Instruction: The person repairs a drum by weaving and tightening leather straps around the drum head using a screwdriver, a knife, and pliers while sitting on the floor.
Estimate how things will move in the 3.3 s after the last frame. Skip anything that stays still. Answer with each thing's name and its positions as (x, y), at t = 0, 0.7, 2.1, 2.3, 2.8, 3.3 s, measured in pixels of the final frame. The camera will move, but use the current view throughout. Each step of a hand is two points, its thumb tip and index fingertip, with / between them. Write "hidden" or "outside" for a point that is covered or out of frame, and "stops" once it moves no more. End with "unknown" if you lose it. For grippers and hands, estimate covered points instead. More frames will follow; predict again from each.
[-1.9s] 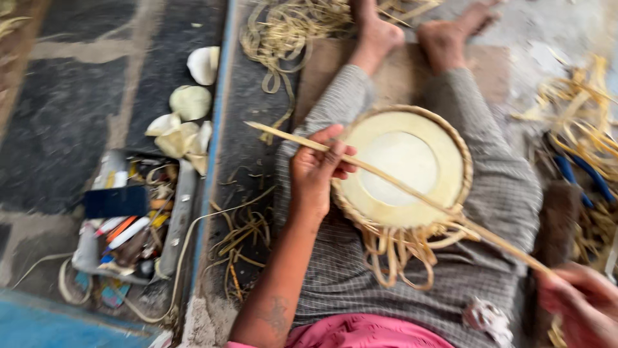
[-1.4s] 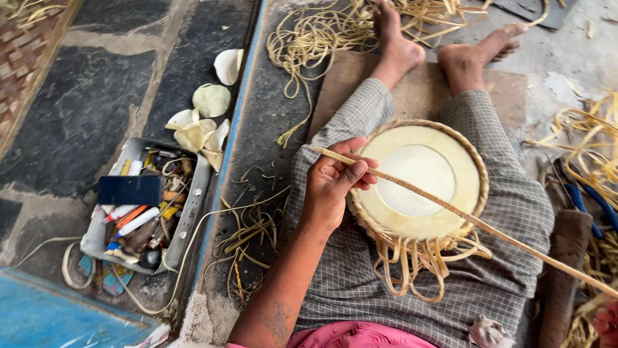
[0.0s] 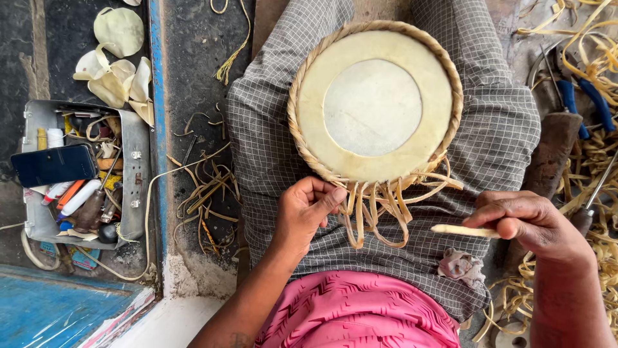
round drum with cream skin head and braided rim: (374, 106) (371, 129) (396, 117) (399, 118) (387, 119) (385, 119)
long tan leather strap: (468, 231) (429, 227) (472, 217) (477, 217) (482, 193) (490, 197)
left hand: (340, 192)/(338, 194) (333, 205)/(331, 199) (351, 207)/(343, 210) (350, 205)/(349, 198) (345, 207)/(344, 203) (346, 206)/(348, 199)
right hand: (508, 234)/(473, 226) (466, 237)/(447, 214) (393, 230)/(385, 215) (396, 229)/(381, 211) (400, 229)/(395, 212) (407, 233)/(394, 209)

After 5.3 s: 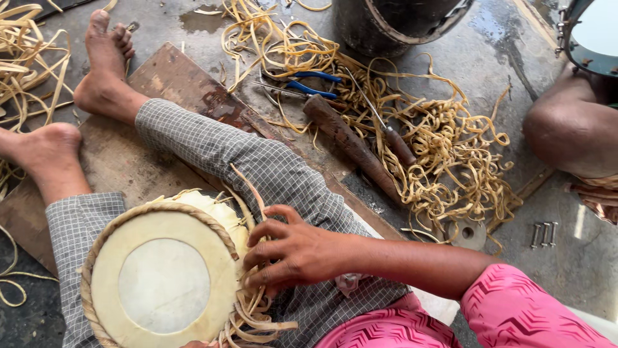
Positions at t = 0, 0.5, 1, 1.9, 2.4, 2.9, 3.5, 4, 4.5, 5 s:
round drum with cream skin head and braided rim: (164, 280) (160, 274) (141, 277) (137, 285) (114, 320) (114, 320) (145, 302) (157, 283) (165, 272) (165, 274)
long tan leather strap: (259, 208) (233, 203) (236, 217) (257, 248) stops
small crumpled pinkish-white rag: (349, 282) (349, 282) (349, 282) (337, 280) outside outside outside (261, 335) (270, 317) (279, 299)
right hand: (268, 291)/(249, 286) (257, 276)/(244, 279) (247, 249)/(227, 245) (344, 289)/(321, 265) outside outside/(234, 333) (263, 339)/outside (327, 315)/(305, 304) (306, 287)/(313, 281) (293, 309)/(284, 305)

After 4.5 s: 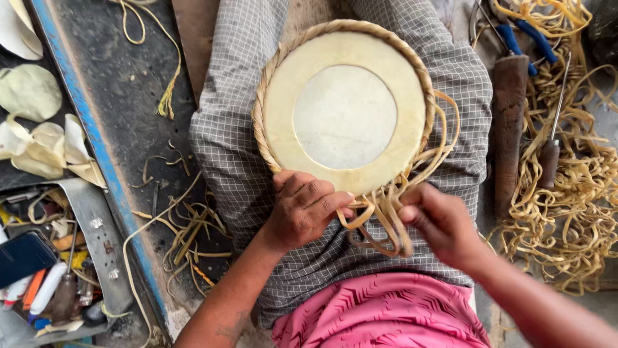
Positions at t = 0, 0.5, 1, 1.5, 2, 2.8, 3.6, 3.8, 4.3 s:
small crumpled pinkish-white rag: (413, 217) (433, 212) (433, 228) (424, 216) (437, 208) (437, 213) (437, 211) stops
left hand: (348, 209)/(351, 199) (353, 212)/(347, 201) (331, 228)/(320, 222) (347, 213)/(331, 213) (341, 235)/(344, 224) (348, 230)/(346, 242) (348, 232)/(346, 221) (353, 232)/(349, 219) (357, 235)/(340, 211)
right hand: (414, 215)/(418, 215) (433, 225)/(411, 216) (422, 248)/(410, 233) (413, 229)/(407, 221) (424, 219)/(419, 207) (421, 223)/(419, 212) (420, 220)/(417, 207) stops

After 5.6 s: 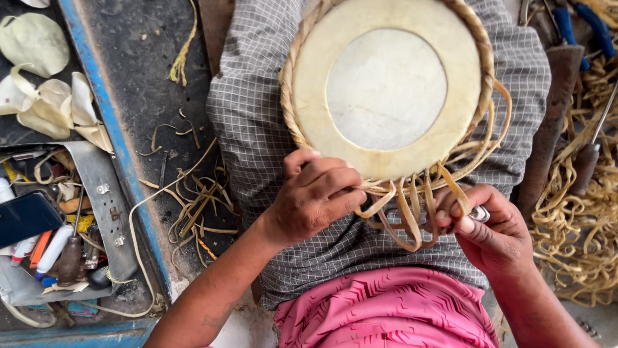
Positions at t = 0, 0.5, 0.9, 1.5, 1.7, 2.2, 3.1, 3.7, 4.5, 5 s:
round drum with cream skin head and braided rim: (386, 87) (388, 91) (390, 91) (384, 90) (384, 90) (381, 90) (381, 81) (378, 79) (383, 81) (393, 76)
long tan leather strap: (464, 198) (483, 191) (458, 222) (474, 205) (474, 205) (474, 205) (474, 205) (453, 207) (531, 202) (538, 172)
small crumpled pinkish-white rag: (477, 214) (541, 201) (507, 216) (592, 225) (437, 312) hidden hidden (430, 193) (566, 194) (571, 194)
left hand: (359, 197)/(364, 195) (374, 201)/(379, 184) (377, 200)/(385, 173) (389, 243)/(388, 244) (377, 259)/(373, 252) (363, 182)/(365, 164) (381, 198)/(386, 177) (379, 190)/(396, 186) (390, 199)/(389, 184) (377, 201)/(378, 191)
right hand: (465, 222)/(458, 217) (532, 196)/(511, 204) (489, 213)/(474, 210) (567, 241)/(558, 226) (430, 279)/(409, 245) (387, 226)/(387, 239) (509, 215)/(506, 200) (423, 194)/(408, 185) (588, 225)/(552, 232) (614, 153)/(588, 158)

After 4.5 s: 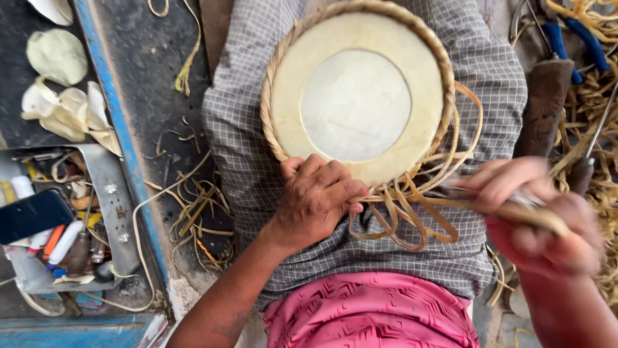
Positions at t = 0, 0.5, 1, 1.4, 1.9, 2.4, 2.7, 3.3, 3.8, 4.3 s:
long tan leather strap: (473, 205) (505, 183) (468, 181) (468, 181) (468, 181) (468, 181) (468, 181) (475, 199) (427, 208) (408, 212)
small crumpled pinkish-white rag: (521, 201) (545, 205) (442, 299) hidden hidden hidden hidden hidden hidden hidden
left hand: (364, 207)/(363, 192) (353, 208)/(351, 199) (363, 267)/(361, 261) (340, 227)/(339, 204) (362, 193)/(361, 178) (356, 252)/(335, 239) (323, 202)/(314, 195) (320, 202)/(312, 200) (322, 208)/(313, 207) (337, 234)/(323, 233)
right hand: (540, 230)/(513, 237) (580, 165)/(559, 171) (445, 282)/(423, 259) (357, 244)/(357, 244) (371, 286)/(366, 273) (436, 202)/(426, 186) (379, 202)/(385, 187) (444, 222)/(446, 208) (414, 202)/(411, 192) (391, 193)/(379, 182)

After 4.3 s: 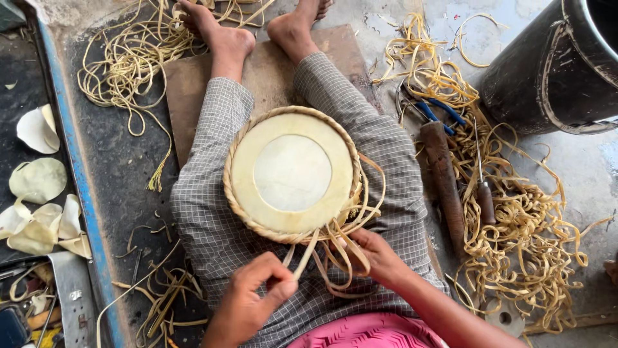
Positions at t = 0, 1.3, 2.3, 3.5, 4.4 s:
long tan leather strap: (352, 248) (329, 225) (345, 203) stops
left hand: (294, 274)/(284, 278) (310, 248)/(303, 222) (325, 271)/(329, 270) (303, 229)/(299, 221) (311, 245)/(320, 234)
right hand: (342, 241)/(332, 236) (397, 218)/(389, 227) (469, 240)/(459, 218) (330, 261)/(340, 283) (374, 237)/(370, 226)

